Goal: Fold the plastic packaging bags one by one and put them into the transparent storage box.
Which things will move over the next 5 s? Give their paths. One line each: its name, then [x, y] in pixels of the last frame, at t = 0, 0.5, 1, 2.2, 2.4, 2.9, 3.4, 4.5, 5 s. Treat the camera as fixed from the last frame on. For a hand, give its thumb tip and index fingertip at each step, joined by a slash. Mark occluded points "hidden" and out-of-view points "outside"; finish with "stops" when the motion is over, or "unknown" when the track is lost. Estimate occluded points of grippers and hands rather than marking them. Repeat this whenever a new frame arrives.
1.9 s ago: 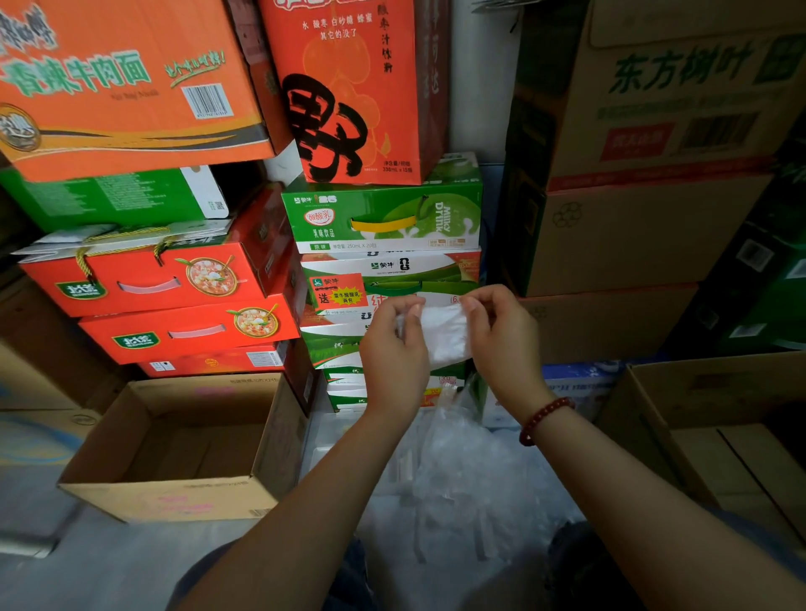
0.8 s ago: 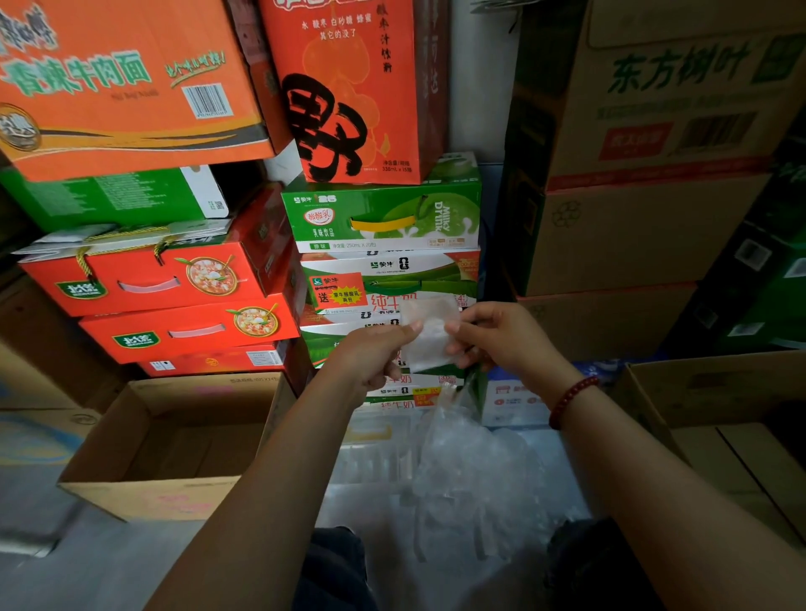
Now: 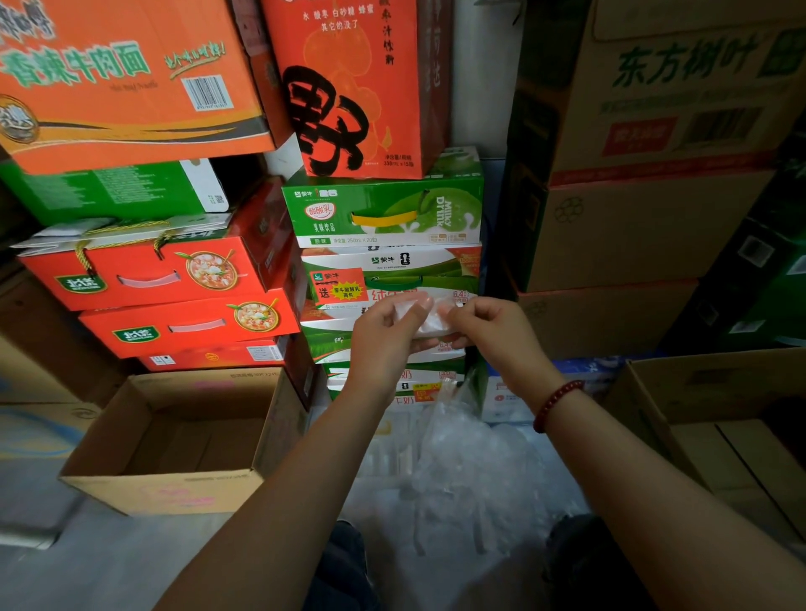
small folded translucent plastic bag: [428, 319] [401, 322] [386, 364] [396, 440] [398, 450] [397, 454] [392, 448] hidden [404, 459]
translucent plastic bag with handles: hidden hidden hidden hidden hidden hidden hidden [432, 432] [443, 365]
left hand: [426, 300]/[422, 292] [396, 306]/[400, 305] [391, 362]/[394, 358] [400, 443]/[396, 438] [403, 454]/[400, 448] [409, 459]/[403, 466] [403, 454]/[395, 456] [432, 420]/[420, 409] [420, 345]/[400, 335]
right hand: [445, 309]/[451, 331] [413, 305]/[407, 309] [400, 356]/[394, 350] [403, 435]/[402, 430] [404, 443]/[403, 440] [400, 447]/[401, 444] [401, 444]/[399, 439] [436, 403]/[435, 402] [451, 315]/[446, 311]

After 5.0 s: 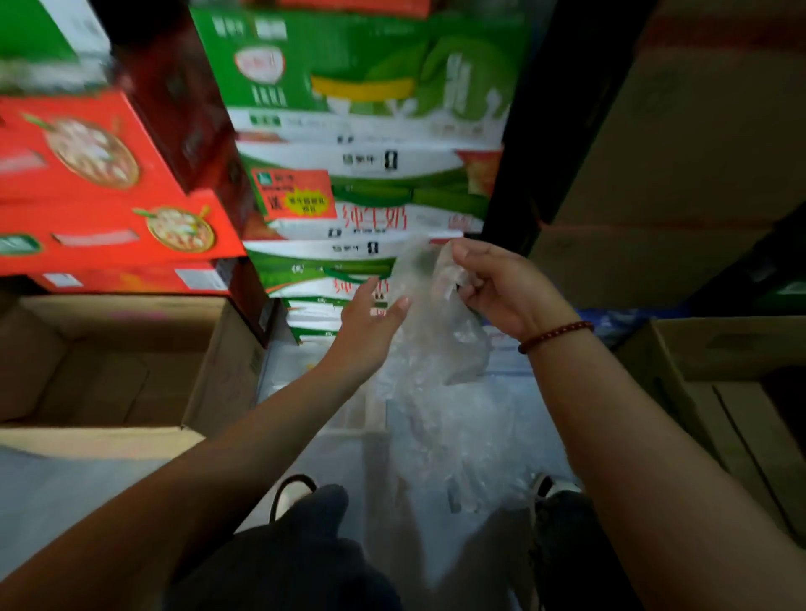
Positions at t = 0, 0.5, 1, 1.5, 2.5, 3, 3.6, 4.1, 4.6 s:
translucent plastic bag with handles: [435, 321] [483, 230] [413, 261] [434, 344] [458, 328] [452, 315] [450, 396] [528, 329] [562, 320]
left hand: [405, 291]/[377, 273] [387, 216]/[384, 214] [248, 160]/[269, 188] [407, 208]/[429, 208] [403, 224]/[402, 222] [344, 168]/[349, 188] [454, 222]/[474, 244] [395, 233]/[418, 267] [412, 254]/[424, 268]
right hand: [452, 252]/[445, 246] [636, 164]/[642, 146] [589, 243]/[582, 248] [501, 242]/[495, 205] [561, 206]/[545, 208] [583, 189]/[552, 216] [445, 288]/[451, 283] [601, 197]/[589, 213] [661, 176]/[619, 184]

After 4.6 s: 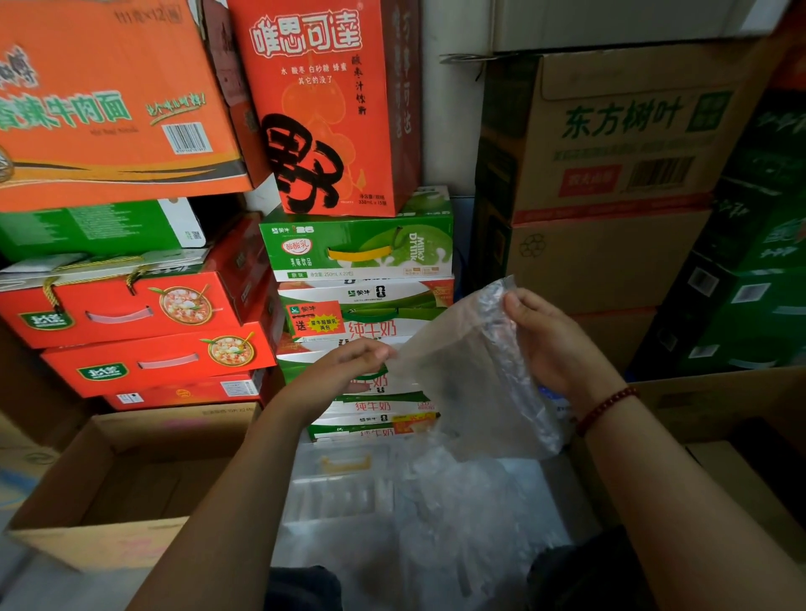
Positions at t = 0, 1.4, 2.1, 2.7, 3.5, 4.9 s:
translucent plastic bag with handles: [476, 375] [454, 376] [450, 360] [445, 407] [426, 385] [384, 376]
left hand: [391, 347]/[399, 355] [335, 332]/[335, 322] [328, 332]/[330, 320] [432, 367]/[437, 365] [369, 309]/[389, 330] [314, 310]/[326, 319]
right hand: [502, 299]/[488, 302] [517, 314]/[515, 337] [527, 299]/[519, 310] [437, 334]/[434, 340] [467, 317]/[460, 324] [477, 364]/[478, 369]

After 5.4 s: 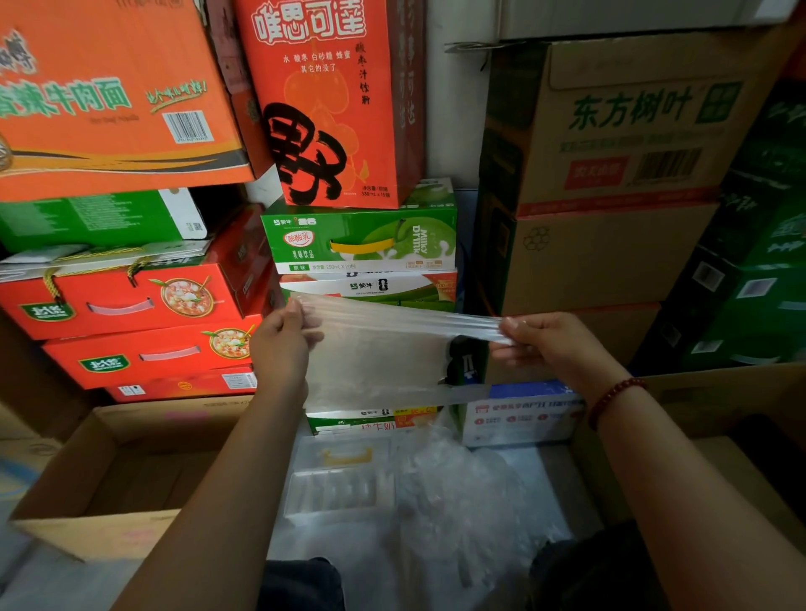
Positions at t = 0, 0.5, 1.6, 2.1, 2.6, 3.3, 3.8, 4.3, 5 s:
translucent plastic bag with handles: [388, 353] [399, 361] [443, 347] [435, 357] [434, 361] [433, 362] [428, 368] [424, 364] [435, 405]
left hand: [293, 301]/[310, 312] [334, 293]/[352, 306] [394, 336]/[408, 340] [371, 321]/[365, 308] [386, 346]/[391, 326] [381, 340]/[387, 331] [364, 315]/[368, 332] [349, 304]/[354, 313] [421, 366]/[415, 379]
right hand: [501, 324]/[492, 331] [474, 337]/[467, 325] [493, 314]/[483, 322] [487, 327]/[487, 305] [482, 334]/[470, 320] [480, 333]/[470, 328] [491, 309]/[485, 317] [489, 300]/[487, 309] [464, 320]/[459, 326]

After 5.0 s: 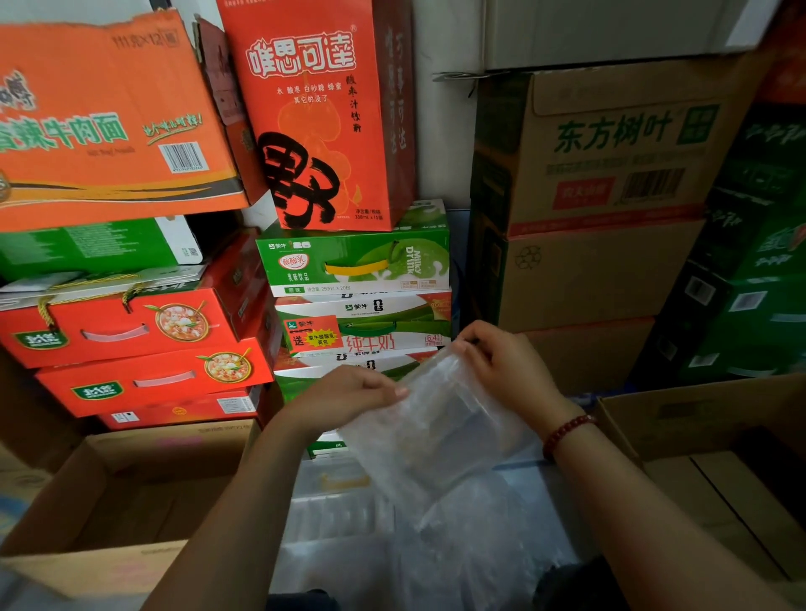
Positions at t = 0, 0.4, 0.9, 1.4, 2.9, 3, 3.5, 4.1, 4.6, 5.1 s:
translucent plastic bag with handles: [431, 428] [415, 412] [418, 363] [434, 362] [420, 371] [419, 368] [414, 367] [417, 353] [414, 345] [435, 412]
left hand: [415, 389]/[410, 402] [402, 374]/[402, 386] [382, 340]/[390, 349] [397, 342]/[406, 343] [343, 322]/[375, 341] [350, 325]/[375, 340] [377, 343]/[379, 321] [402, 360]/[395, 306] [397, 357]/[374, 296] [417, 397]/[412, 322]
right hand: [458, 342]/[453, 347] [458, 323]/[446, 368] [429, 364]/[427, 361] [421, 361]/[421, 361] [478, 343]/[461, 338] [484, 345]/[465, 342] [441, 365]/[427, 334] [435, 359]/[425, 315] [454, 350]/[459, 290] [434, 382]/[425, 376]

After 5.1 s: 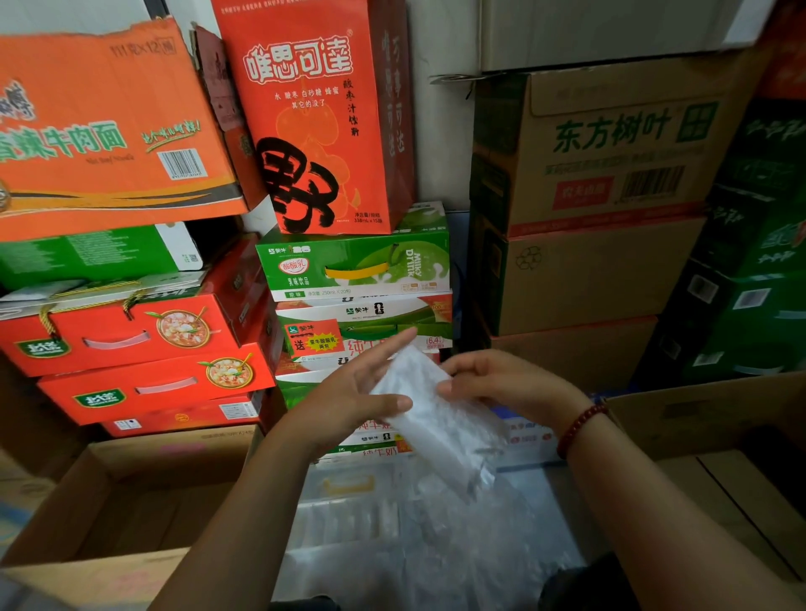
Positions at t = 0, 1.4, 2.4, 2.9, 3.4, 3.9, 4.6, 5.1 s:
translucent plastic bag with handles: [437, 416] [419, 333] [419, 367] [415, 367] [415, 364] [418, 376] [410, 361] [413, 348]
left hand: [419, 400]/[412, 325] [397, 345]/[404, 361] [410, 352]/[406, 331] [395, 344]/[405, 334] [382, 343]/[398, 325] [399, 344]/[412, 342] [404, 355]/[407, 363] [401, 349]/[410, 359]
right hand: [436, 385]/[426, 379] [443, 338]/[447, 352] [422, 347]/[418, 345] [435, 336]/[429, 345] [444, 330]/[430, 325] [441, 332]/[435, 316] [424, 349]/[430, 376] [427, 346]/[426, 361]

